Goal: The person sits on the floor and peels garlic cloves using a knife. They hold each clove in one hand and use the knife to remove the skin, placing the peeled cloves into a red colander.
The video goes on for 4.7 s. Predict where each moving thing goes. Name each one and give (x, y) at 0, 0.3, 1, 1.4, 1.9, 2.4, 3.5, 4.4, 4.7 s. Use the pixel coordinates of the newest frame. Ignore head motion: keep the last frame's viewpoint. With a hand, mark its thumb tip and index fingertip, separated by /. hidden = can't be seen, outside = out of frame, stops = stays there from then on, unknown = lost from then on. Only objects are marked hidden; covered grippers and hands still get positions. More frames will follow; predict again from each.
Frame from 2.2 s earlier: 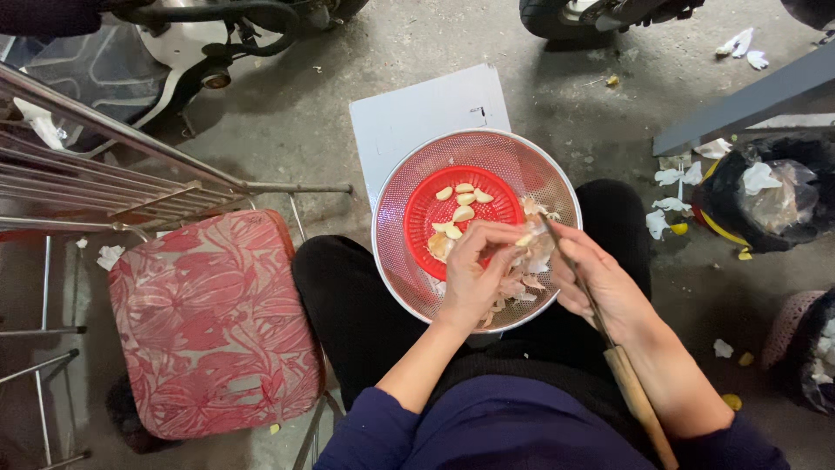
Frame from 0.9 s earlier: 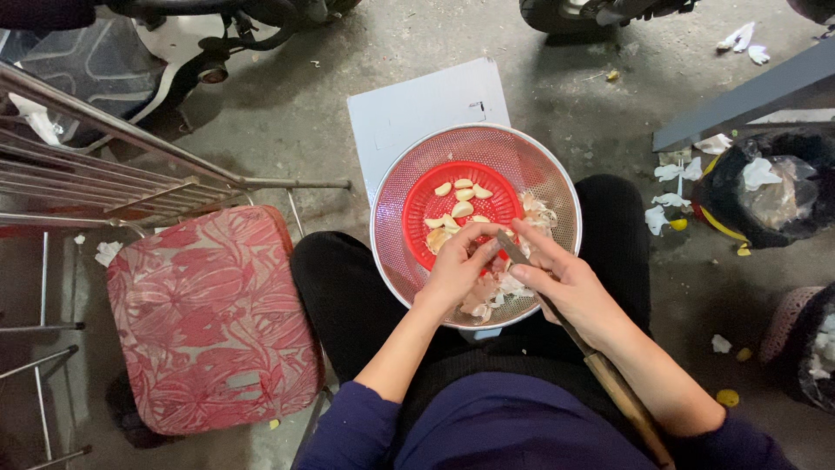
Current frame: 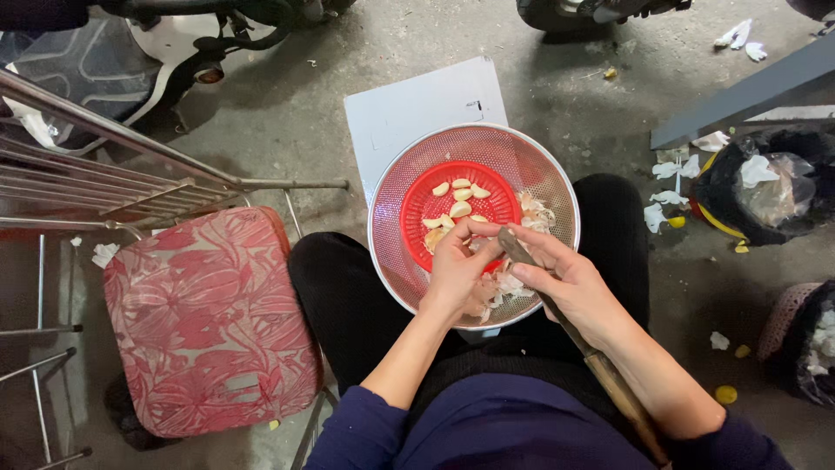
wooden-handled knife: (586, 350) (588, 349) (601, 348) (606, 351) (600, 351) (608, 355) stops
garlic clove: (500, 238) (503, 240) (507, 235) (504, 234) (507, 236) (513, 240) (526, 243) stops
left hand: (505, 238)/(496, 228) (508, 243)/(499, 232) (514, 242)/(507, 222) (509, 240)/(499, 225) (511, 242)/(496, 221) (511, 242)/(499, 228) (523, 245)/(513, 226) (526, 244)/(517, 226) (529, 248)/(519, 229)
right hand: (510, 267)/(509, 228) (517, 262)/(513, 233) (547, 249)/(530, 231) (550, 257)/(536, 225) (540, 258)/(523, 230) (554, 254)/(533, 230) (555, 257)/(538, 231) stops

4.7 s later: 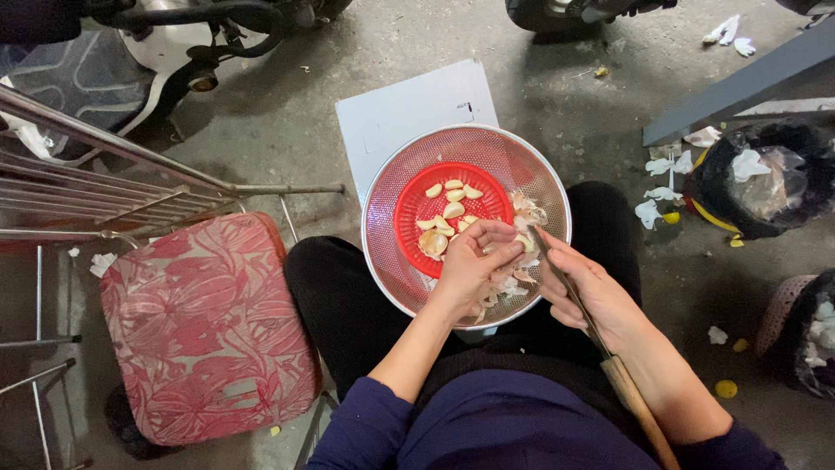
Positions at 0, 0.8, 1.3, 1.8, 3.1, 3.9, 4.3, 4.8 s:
garlic clove: (523, 242) (519, 238) (515, 236) (514, 236) (514, 232) (515, 234) (511, 230) (495, 225)
left hand: (520, 246)/(509, 228) (520, 245)/(506, 226) (518, 244)/(506, 225) (519, 244)/(508, 224) (520, 241)/(490, 210) (517, 246)/(494, 213) (514, 236)/(485, 209) (487, 226)/(463, 210)
right hand: (548, 254)/(530, 228) (541, 257)/(525, 230) (541, 260)/(524, 229) (551, 254)/(538, 225) (545, 251)/(533, 225) (527, 261)/(521, 229) (549, 249)/(540, 222) (549, 252)/(542, 228)

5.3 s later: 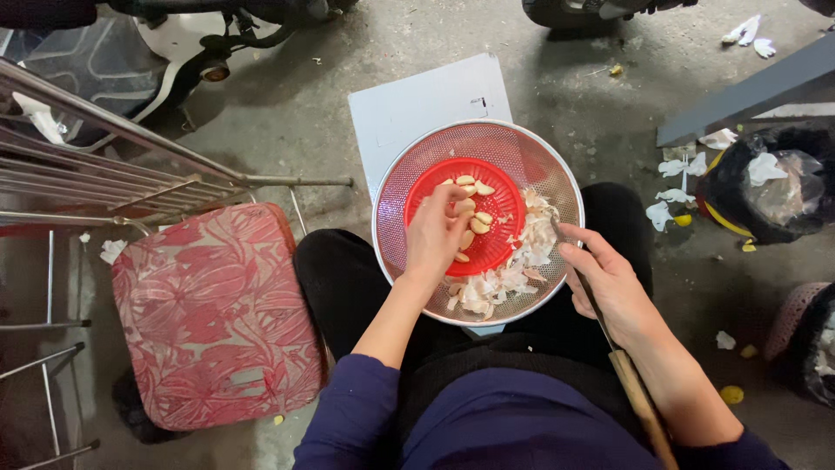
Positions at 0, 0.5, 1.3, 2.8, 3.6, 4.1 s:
wooden-handled knife: (612, 346) (615, 347) (607, 343) (590, 355) stops
partial garlic bulb: (444, 236) (444, 236) (448, 226) (430, 216) stops
left hand: (473, 220)/(465, 197) (496, 242)/(496, 236) (445, 250)/(440, 210) (502, 237)/(501, 223) (508, 241)/(500, 222) (512, 243)/(505, 221)
right hand: (564, 248)/(556, 227) (565, 246)/(557, 218) (557, 245)/(547, 220) (515, 273)/(513, 226) (511, 265)/(510, 220) (521, 266)/(516, 228)

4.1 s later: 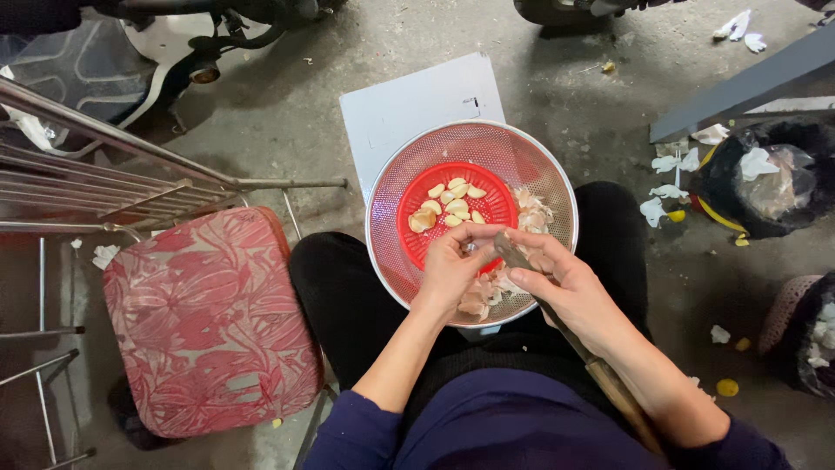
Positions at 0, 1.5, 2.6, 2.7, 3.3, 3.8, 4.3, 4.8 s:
wooden-handled knife: (586, 355) (587, 350) (608, 343) stops
garlic clove: (497, 239) (502, 244) (515, 222) (522, 217) stops
left hand: (505, 247)/(497, 225) (513, 250)/(504, 231) (519, 235)/(507, 210) (525, 229)/(512, 205) (528, 230)/(518, 214) (523, 232)/(515, 217) (525, 231)/(517, 214) (521, 227)/(511, 210)
right hand: (513, 270)/(508, 231) (522, 257)/(515, 241) (558, 243)/(545, 217) (554, 244)/(544, 210) (554, 242)/(533, 211) (551, 244)/(531, 211) stops

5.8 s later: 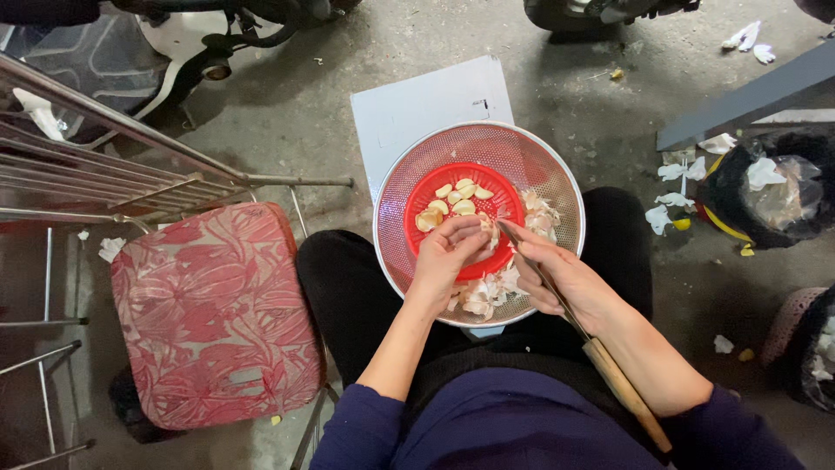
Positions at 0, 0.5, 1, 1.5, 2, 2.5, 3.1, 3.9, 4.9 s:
wooden-handled knife: (584, 336) (584, 331) (580, 342) (580, 344) (606, 352) (605, 351) (604, 351) (609, 350) (598, 353)
garlic clove: (487, 225) (482, 227) (492, 230) (492, 231) (512, 242) (518, 234) (518, 238) (521, 235) (517, 228)
left hand: (486, 235)/(482, 219) (477, 234)/(478, 215) (484, 229)/(486, 222) (488, 232)/(491, 226) (502, 240)/(504, 231) (517, 242)/(511, 226) (519, 247)/(510, 231) (524, 245)/(515, 226) (511, 234)/(512, 227)
right hand: (520, 245)/(502, 220) (523, 236)/(506, 207) (510, 257)/(499, 224) (515, 264)/(505, 231) (544, 255)/(520, 233) (545, 254)/(529, 220) (543, 256)/(526, 229) (551, 251)/(531, 228) (524, 271)/(524, 222)

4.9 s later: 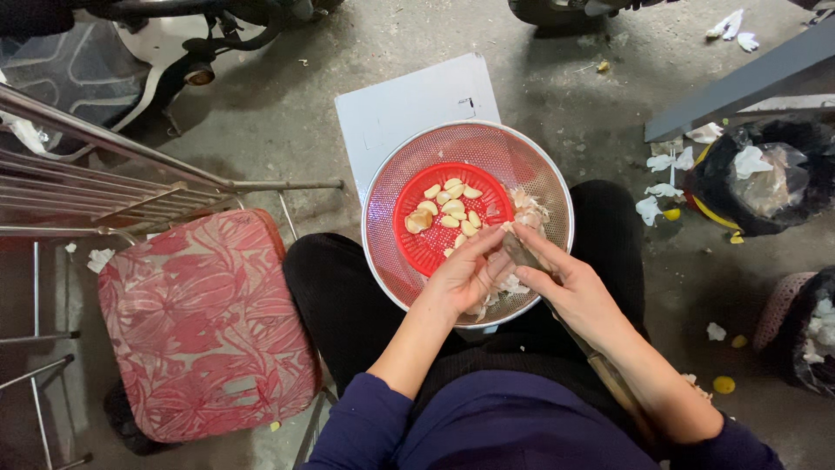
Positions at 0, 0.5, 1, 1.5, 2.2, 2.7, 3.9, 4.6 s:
wooden-handled knife: (588, 351) (609, 337) (606, 338) (607, 340) (593, 343) (588, 347) (586, 361) (593, 355)
garlic clove: hidden hidden hidden hidden hidden (467, 245) (500, 233) (506, 231)
left hand: (500, 234)/(501, 226) (508, 238)/(512, 227) (492, 226)/(491, 209) (478, 220)/(474, 216) (489, 231)/(486, 222) (467, 233)/(464, 226) (497, 237)/(496, 222) (499, 237)/(500, 221)
right hand: (513, 272)/(511, 222) (562, 238)/(554, 208) (555, 240)/(548, 210) (555, 240)/(544, 214) (538, 242)/(540, 280) (520, 248)/(504, 229) (516, 271)/(515, 227) (530, 260)/(515, 231)

